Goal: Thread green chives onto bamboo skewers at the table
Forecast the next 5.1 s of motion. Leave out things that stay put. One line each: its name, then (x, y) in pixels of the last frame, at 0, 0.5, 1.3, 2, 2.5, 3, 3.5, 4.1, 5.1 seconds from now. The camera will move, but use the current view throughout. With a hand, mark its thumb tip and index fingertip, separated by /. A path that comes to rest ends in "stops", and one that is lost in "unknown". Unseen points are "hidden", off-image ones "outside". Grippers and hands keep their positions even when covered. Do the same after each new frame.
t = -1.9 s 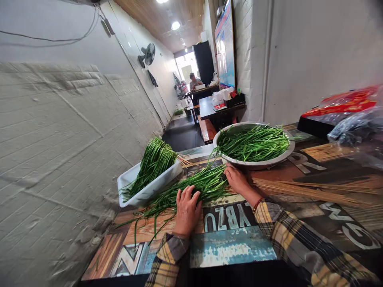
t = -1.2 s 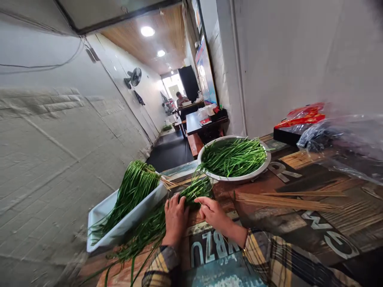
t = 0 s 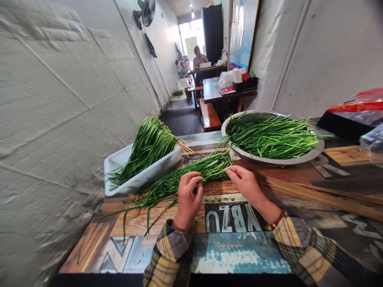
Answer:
bamboo skewer: (245, 196) (250, 197) (279, 191) (243, 210) (233, 206) (244, 201) (248, 210) (245, 207) (247, 205)
green chive stalk: hidden hidden (181, 190) (198, 219) (190, 204) (198, 194) (182, 197) (183, 196) (183, 194)
left hand: (200, 183)/(205, 181) (208, 188)/(209, 177) (183, 173)/(184, 173) (223, 192)/(221, 190) (198, 181)/(195, 183) (223, 175)/(220, 176) (218, 174)/(218, 179) (220, 177)/(221, 183) (222, 178)/(223, 183)
right hand: (228, 172)/(225, 172) (230, 169)/(228, 172) (268, 152)/(263, 152) (224, 183)/(221, 187) (220, 185)/(212, 182) (231, 174)/(222, 170) (229, 181)/(223, 177) (227, 188)/(222, 186) (228, 186)/(222, 184)

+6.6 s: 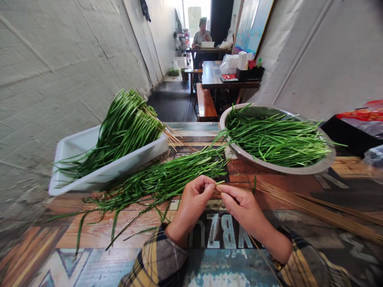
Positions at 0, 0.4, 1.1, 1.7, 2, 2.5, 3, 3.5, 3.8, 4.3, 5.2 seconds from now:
bamboo skewer: (243, 225) (243, 223) (241, 224) (241, 226) (240, 225) (239, 225) (235, 224) (236, 226) (239, 233) (237, 233) (244, 232)
green chive stalk: (164, 199) (164, 199) (163, 201) (163, 202) (163, 201) (162, 202) (160, 203) (160, 206) (160, 207) (157, 210) (160, 205)
green chive stalk: hidden hidden hidden hidden hidden hidden hidden hidden hidden (162, 187) (171, 199)
left hand: (216, 184)/(216, 190) (217, 185)/(217, 189) (218, 188)/(215, 191) (220, 190)/(215, 195) (218, 187)/(216, 193) (220, 188)/(217, 197) (218, 188)/(217, 197) (201, 176)/(204, 176) (195, 178)/(198, 180) (191, 175)/(194, 178) (214, 187)/(216, 191)
right hand: (221, 195)/(212, 189) (221, 194)/(212, 189) (220, 194)/(213, 194) (221, 195)/(219, 204) (219, 195)/(218, 202) (221, 196)/(225, 209) (221, 194)/(224, 210) (221, 194)/(220, 205) (219, 194)/(218, 205) (218, 195)/(217, 207) (222, 196)/(215, 200)

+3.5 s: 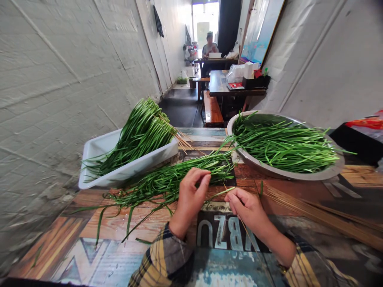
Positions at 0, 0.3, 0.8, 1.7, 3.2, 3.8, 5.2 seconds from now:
bamboo skewer: (244, 226) (246, 233) (245, 233) (252, 232) (249, 225) (248, 225) (248, 228)
green chive stalk: hidden hidden (174, 186) (183, 196) (181, 197) stops
left hand: (211, 177)/(214, 176) (204, 179)/(207, 181) (201, 176)/(203, 179) (223, 187)/(224, 192) (223, 187)/(223, 191) stops
right hand: (229, 195)/(228, 205) (228, 195)/(227, 206) (226, 196)/(225, 207) (230, 197)/(224, 201) (230, 199)/(221, 191) (230, 199)/(221, 192) (229, 198)/(225, 194)

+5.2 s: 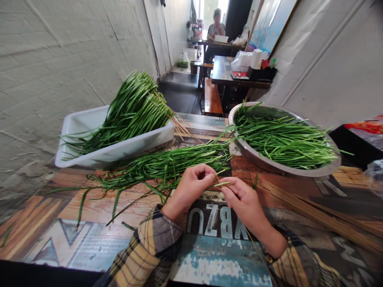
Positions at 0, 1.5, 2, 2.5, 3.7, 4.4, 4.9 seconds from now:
left hand: (216, 176)/(215, 180) (215, 178)/(218, 184) (215, 177)/(218, 183) (218, 180)/(220, 188) (222, 181)/(218, 192) (199, 165)/(202, 162) (201, 166)/(203, 170)
right hand: (223, 189)/(219, 184) (224, 189)/(219, 180) (224, 187)/(222, 170) (225, 187)/(223, 168) (223, 188)/(219, 173) (222, 184)/(219, 182) (222, 184)/(219, 181)

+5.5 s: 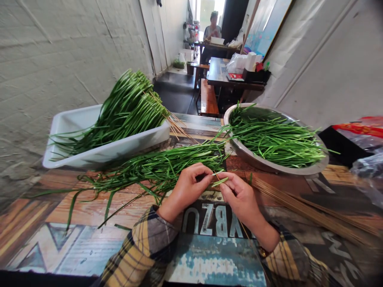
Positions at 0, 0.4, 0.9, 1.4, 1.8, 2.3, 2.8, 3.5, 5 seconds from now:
left hand: (212, 176)/(215, 181) (209, 174)/(212, 177) (209, 174)/(212, 177) (210, 175)/(213, 178) (210, 174)/(213, 177) (212, 176)/(211, 179) (214, 178)/(214, 182) (215, 180)/(215, 189) (197, 162)/(197, 166)
right hand: (220, 185)/(216, 178) (220, 186)/(216, 181) (221, 187)/(215, 181) (221, 187)/(214, 179) (221, 188)/(213, 179) (220, 188)/(214, 179) (220, 185)/(218, 171) (220, 185)/(219, 170) (217, 185)/(217, 191)

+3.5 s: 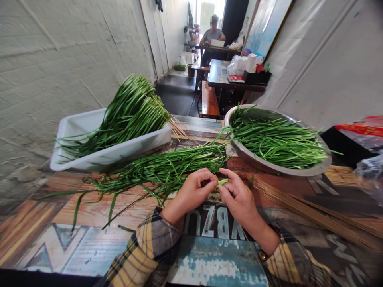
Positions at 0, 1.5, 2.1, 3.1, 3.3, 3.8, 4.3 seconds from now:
green chive stalk: hidden hidden (174, 174) (173, 174) (174, 180) (175, 182) (175, 184)
left hand: (217, 182)/(216, 190) (199, 163)/(198, 167) (209, 170)/(210, 172) (208, 168)/(212, 168) (213, 174)/(217, 174) (215, 176)/(219, 178) (219, 178)/(219, 182)
right hand: (221, 186)/(220, 171) (218, 186)/(219, 193) (222, 183)/(222, 189) (223, 183)/(222, 188) (225, 182)/(222, 185) (223, 184)/(217, 182) (223, 184)/(218, 182)

